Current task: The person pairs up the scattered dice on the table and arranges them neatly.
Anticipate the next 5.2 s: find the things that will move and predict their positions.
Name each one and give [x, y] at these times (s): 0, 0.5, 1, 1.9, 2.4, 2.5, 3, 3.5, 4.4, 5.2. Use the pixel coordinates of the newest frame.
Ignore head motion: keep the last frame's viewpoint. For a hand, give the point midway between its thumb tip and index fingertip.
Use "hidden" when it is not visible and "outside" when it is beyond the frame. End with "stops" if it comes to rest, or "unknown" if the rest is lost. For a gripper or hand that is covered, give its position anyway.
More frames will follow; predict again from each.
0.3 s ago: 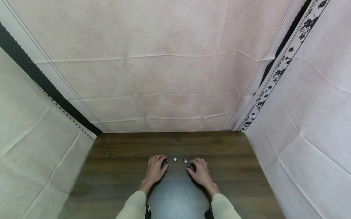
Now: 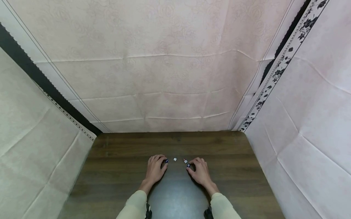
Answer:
blue die: [188, 165] [188, 166] [189, 166] [186, 176] stops
blue die: [167, 161] [167, 161] [167, 161] [167, 161] [167, 161] [167, 161] [167, 161] [168, 159] [180, 174] [184, 176]
left hand: [166, 161] [166, 161] [166, 161] [166, 162] [167, 162] [166, 162] [166, 161] [168, 160] [179, 175] [183, 177]
right hand: [186, 166] [187, 166] [187, 167] [184, 177] stops

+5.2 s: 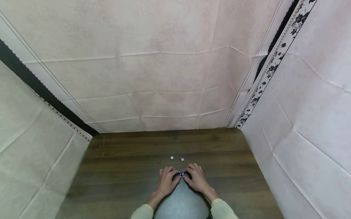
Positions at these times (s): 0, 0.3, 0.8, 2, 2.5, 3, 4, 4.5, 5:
right hand: [181, 175] [181, 175] [181, 175] [183, 162] [181, 161] [181, 161] [181, 161] [181, 162] [181, 165]

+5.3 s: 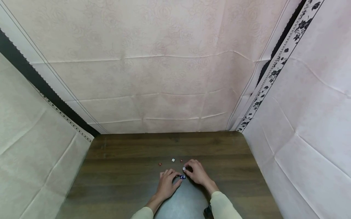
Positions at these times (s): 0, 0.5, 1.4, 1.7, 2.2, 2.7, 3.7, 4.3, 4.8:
left hand: [181, 178] [181, 178] [181, 178] [181, 178] [181, 178] [179, 175] [171, 159] stops

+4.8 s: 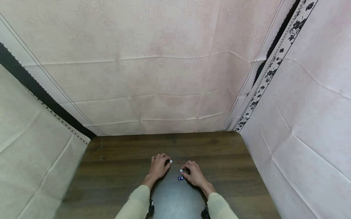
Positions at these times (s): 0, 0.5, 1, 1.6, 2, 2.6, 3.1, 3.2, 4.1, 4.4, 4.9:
white die: [171, 161] [171, 162] [173, 165] [178, 171] stops
left hand: [170, 162] [170, 163] [173, 166] [176, 172] stops

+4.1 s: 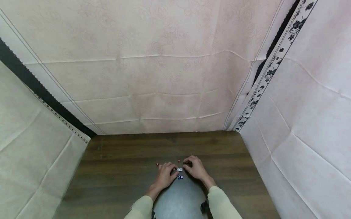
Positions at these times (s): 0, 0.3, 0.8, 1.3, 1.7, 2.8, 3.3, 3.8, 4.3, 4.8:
left hand: [177, 171] [177, 171] [177, 171] [177, 171] [177, 171] [177, 171] [177, 171] [177, 171] [173, 164] [161, 160]

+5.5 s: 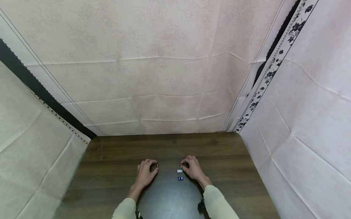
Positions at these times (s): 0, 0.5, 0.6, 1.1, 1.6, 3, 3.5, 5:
small red die: [157, 165] [157, 165] [157, 165] [157, 165] [157, 165] [176, 164] stops
left hand: [156, 165] [157, 166] [157, 167] [157, 166] [157, 166] [175, 165] [177, 165] [178, 165]

